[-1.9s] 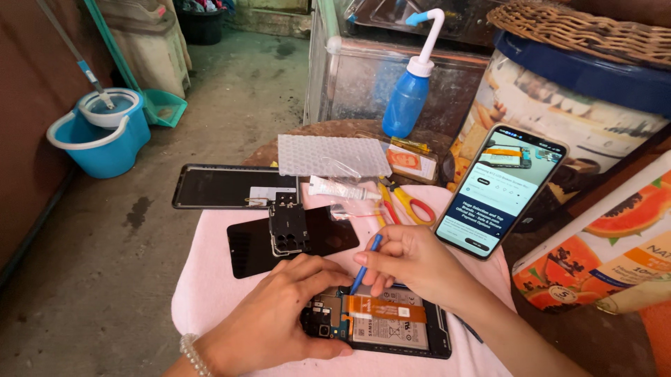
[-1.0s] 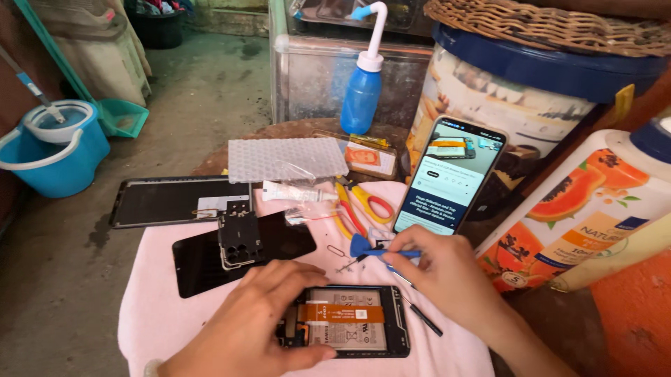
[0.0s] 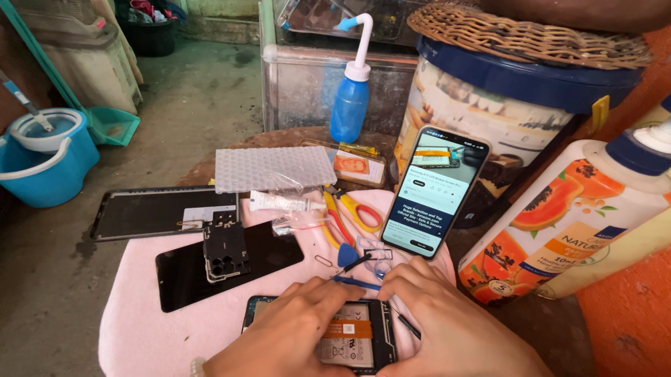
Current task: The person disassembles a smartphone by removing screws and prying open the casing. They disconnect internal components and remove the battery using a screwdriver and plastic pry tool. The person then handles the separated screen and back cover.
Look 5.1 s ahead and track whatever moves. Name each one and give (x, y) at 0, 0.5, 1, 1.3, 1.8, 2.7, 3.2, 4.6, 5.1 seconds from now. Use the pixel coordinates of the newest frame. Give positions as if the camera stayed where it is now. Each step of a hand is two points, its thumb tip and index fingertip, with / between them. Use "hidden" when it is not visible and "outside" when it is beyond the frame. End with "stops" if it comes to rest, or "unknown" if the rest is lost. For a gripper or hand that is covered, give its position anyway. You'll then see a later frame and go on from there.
right hand: outside/(386, 302) (401, 261)/(424, 202) (404, 222)/(449, 159) (405, 221)/(452, 160) (396, 308)/(389, 276) (407, 369)/(394, 344) (393, 371)/(387, 352) (386, 367)/(390, 360) (421, 329)/(412, 312)

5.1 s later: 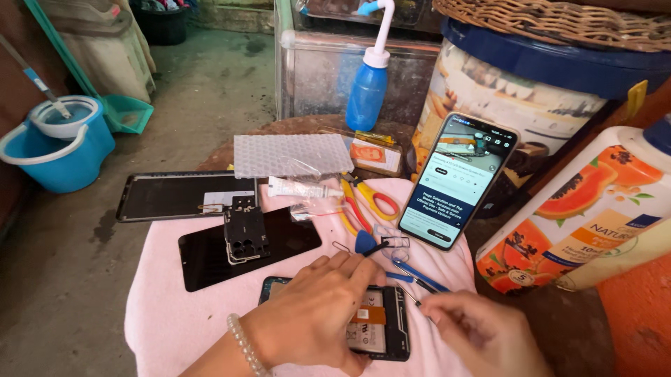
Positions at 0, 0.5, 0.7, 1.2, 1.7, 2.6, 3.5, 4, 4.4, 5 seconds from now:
opened smartphone chassis with battery: (333, 319) (328, 315) (325, 314) (321, 317) (320, 320) (319, 318) (319, 313) (318, 317) (317, 321) (319, 313)
small black speaker cover: (397, 322) (396, 311) (396, 306) (395, 294) (396, 294) (391, 289) (391, 285) (394, 289) (395, 290) (398, 297)
left hand: (359, 369)/(376, 281) (354, 355)/(377, 273) (357, 335)/(376, 270) (369, 321)/(371, 285) (370, 317)/(377, 292) (368, 319)/(374, 284) (366, 323)/(370, 277) stops
right hand: (436, 317)/(427, 300) (406, 317)/(405, 284) (405, 311)/(411, 284) (405, 305)/(415, 281) (399, 312)/(409, 289) (398, 301)/(405, 279) (397, 297)/(411, 273) (403, 297)/(413, 279) (404, 299)/(414, 282) (409, 309)/(421, 289)

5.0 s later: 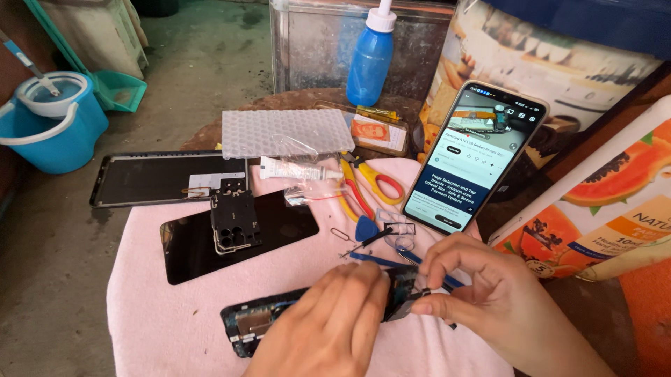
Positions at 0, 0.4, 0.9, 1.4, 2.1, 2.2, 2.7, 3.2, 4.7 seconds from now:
opened smartphone chassis with battery: (318, 312) (316, 298) (312, 307) (313, 315) stops
blue plastic pry tool: (430, 268) (430, 268) (430, 268) (428, 268) (415, 262) (392, 257) (406, 249) (400, 258) (392, 269)
small black speaker cover: (409, 298) (424, 301) (438, 342) (433, 352) stops
left hand: (366, 323)/(372, 277) (356, 339)/(368, 259) (351, 356)/(355, 262) (349, 363)/(352, 264) (373, 358)/(358, 266) (374, 353)/(358, 267) (370, 345)/(351, 267) (369, 355)/(348, 271) (368, 355)/(347, 270)
right hand: (419, 308)/(434, 286) (442, 289)/(446, 271) (433, 333)/(434, 316) (449, 282)/(454, 275) (427, 270)/(408, 255) (408, 269)/(396, 260) (405, 261)/(408, 246) (402, 270)/(402, 254) (388, 282)/(392, 272)

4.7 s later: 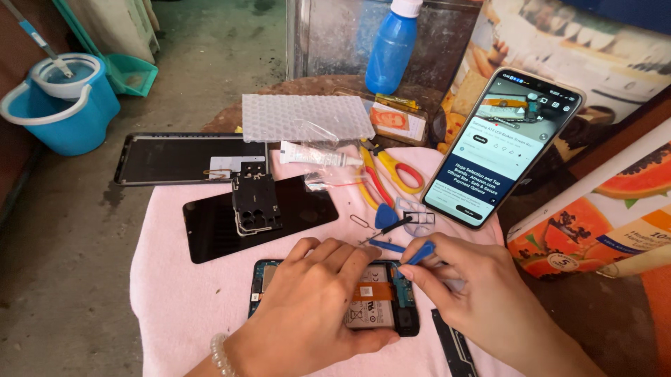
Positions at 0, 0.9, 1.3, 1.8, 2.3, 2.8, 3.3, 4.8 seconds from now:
blue plastic pry tool: (392, 247) (392, 247) (392, 247) (426, 240) (459, 233) (426, 249) stops
blue plastic pry tool: (416, 258) (485, 215) (438, 233) (432, 229) stops
left hand: (387, 343)/(367, 258) (387, 344)/(368, 261) (361, 274)/(339, 266) (362, 270)/(359, 243) (390, 320)/(375, 257) (382, 352)/(371, 259) (380, 349)/(373, 256) (383, 349)/(377, 253)
right hand: (408, 272)/(412, 262) (468, 232)/(467, 213) (438, 250)/(449, 228) (465, 235)/(472, 224) (463, 239)/(456, 220) (420, 261)/(419, 244) (410, 265)/(418, 234) (414, 265)/(421, 254)

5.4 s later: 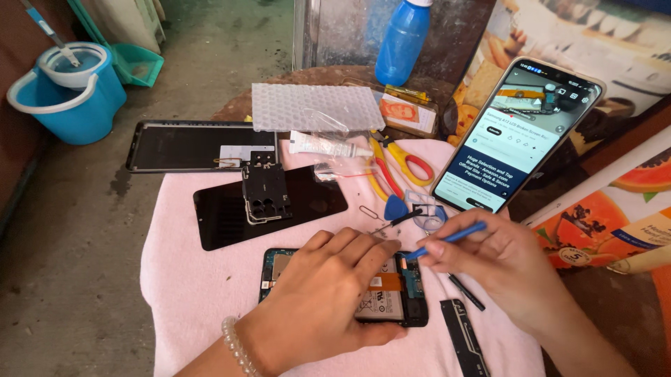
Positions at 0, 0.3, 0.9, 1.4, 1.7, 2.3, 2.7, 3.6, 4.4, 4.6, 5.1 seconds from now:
blue plastic pry tool: (446, 241) (457, 244) (440, 255) stops
left hand: (395, 338)/(389, 247) (391, 341)/(386, 242) (384, 342)/(382, 224) (384, 342)/(384, 226) (386, 340)/(386, 227) (385, 341)/(389, 226) (385, 344)/(387, 236) (387, 344)/(385, 242) (361, 304)/(385, 239) (362, 298)/(385, 245) (382, 328)/(388, 242)
right hand: (443, 246)/(442, 238) (440, 251)/(438, 238) (450, 280)/(413, 261) (454, 280)/(416, 259) (448, 276)/(413, 258) (442, 257)/(445, 243) (436, 261)/(426, 248) (455, 254)/(459, 246) (487, 186)/(542, 122) (485, 172)/(545, 105) (455, 238)/(451, 196)

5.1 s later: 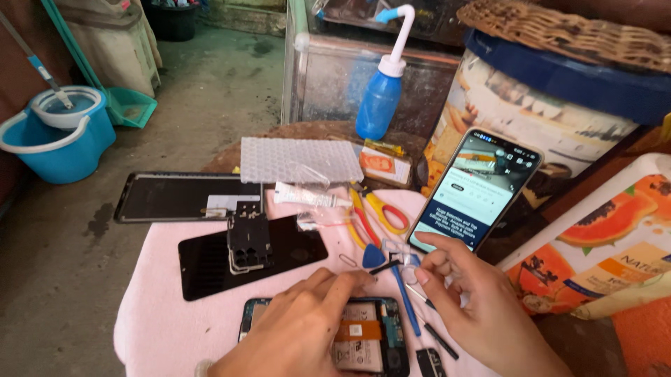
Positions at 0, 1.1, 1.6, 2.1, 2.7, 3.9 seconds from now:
left hand: (356, 366)/(362, 283) outside/(360, 285) outside/(357, 284) outside/(359, 280) (358, 369)/(360, 287) (368, 373)/(359, 269)
right hand: (422, 278)/(418, 239) outside/(379, 300) (393, 371)/(379, 318) (395, 369)/(381, 311) (386, 370)/(375, 315) (370, 349)/(363, 321)

